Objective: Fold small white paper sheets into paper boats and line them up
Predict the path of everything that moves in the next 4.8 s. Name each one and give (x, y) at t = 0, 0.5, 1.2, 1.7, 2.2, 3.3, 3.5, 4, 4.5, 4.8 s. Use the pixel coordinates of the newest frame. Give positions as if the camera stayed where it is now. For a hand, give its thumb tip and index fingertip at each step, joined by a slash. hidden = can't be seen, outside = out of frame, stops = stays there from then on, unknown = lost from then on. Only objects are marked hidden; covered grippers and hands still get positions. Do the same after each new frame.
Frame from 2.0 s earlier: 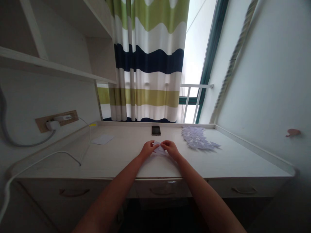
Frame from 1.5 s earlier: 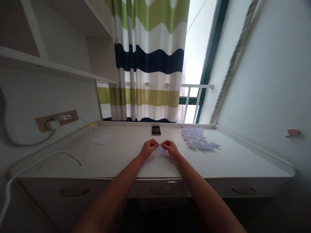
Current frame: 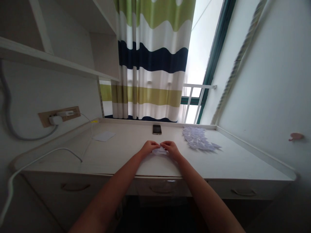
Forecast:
small folded white paper: (159, 150) (160, 151) (159, 151) (159, 151) (161, 150) (160, 148) (161, 147) (158, 141) (157, 142) (157, 144)
left hand: (161, 146)/(159, 148) (162, 147)/(160, 149) (163, 146)/(160, 148) (162, 146)/(160, 148) (163, 146)/(160, 149) (162, 144)/(162, 148) (162, 145)/(160, 147) (156, 139)/(155, 141) (156, 140)/(156, 142) (157, 141)/(156, 143)
right hand: (161, 144)/(160, 146) (161, 144)/(161, 146) (161, 143)/(161, 145) (161, 144)/(161, 146) (161, 143)/(161, 145) (161, 142)/(161, 145) (161, 142)/(160, 144) (162, 142)/(162, 138) (161, 144)/(161, 140) (160, 145)/(160, 144)

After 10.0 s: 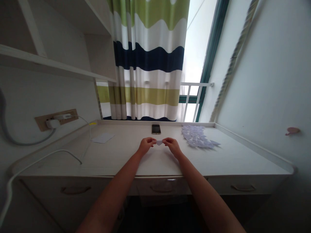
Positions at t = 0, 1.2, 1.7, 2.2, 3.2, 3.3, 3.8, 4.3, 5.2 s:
left hand: (157, 142)/(157, 141) (159, 143)/(159, 147) (161, 145)/(160, 145) (162, 145)/(158, 145) (162, 146)/(158, 144) (162, 146)/(158, 144) (160, 145)/(158, 142) stops

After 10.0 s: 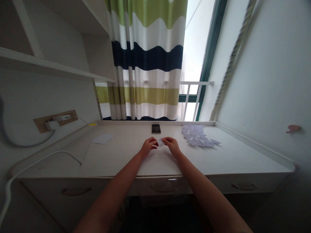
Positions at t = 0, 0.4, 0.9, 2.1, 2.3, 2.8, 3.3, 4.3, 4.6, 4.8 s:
small folded white paper: (160, 142) (161, 143) (162, 144) (158, 141) (159, 141) (158, 144) (158, 147) (158, 148) (157, 148) (158, 146)

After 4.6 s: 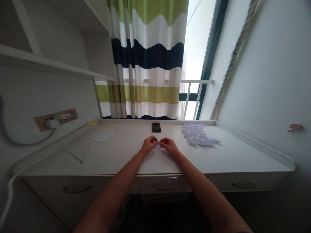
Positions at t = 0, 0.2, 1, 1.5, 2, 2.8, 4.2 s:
small folded white paper: (158, 146) (158, 144) (159, 140) (159, 140) (159, 139) (159, 139) (155, 135)
left hand: (159, 142)/(157, 141) (159, 142)/(157, 139) (159, 141)/(158, 137) (158, 141)/(157, 140) (158, 139)/(157, 139) (159, 141)/(156, 140) (156, 138)/(154, 136)
right hand: (159, 143)/(160, 143) (160, 142)/(161, 142) (162, 141)/(163, 139) (162, 141)/(161, 140) (163, 141)/(161, 140) (162, 140)/(162, 139) (163, 140)/(162, 137)

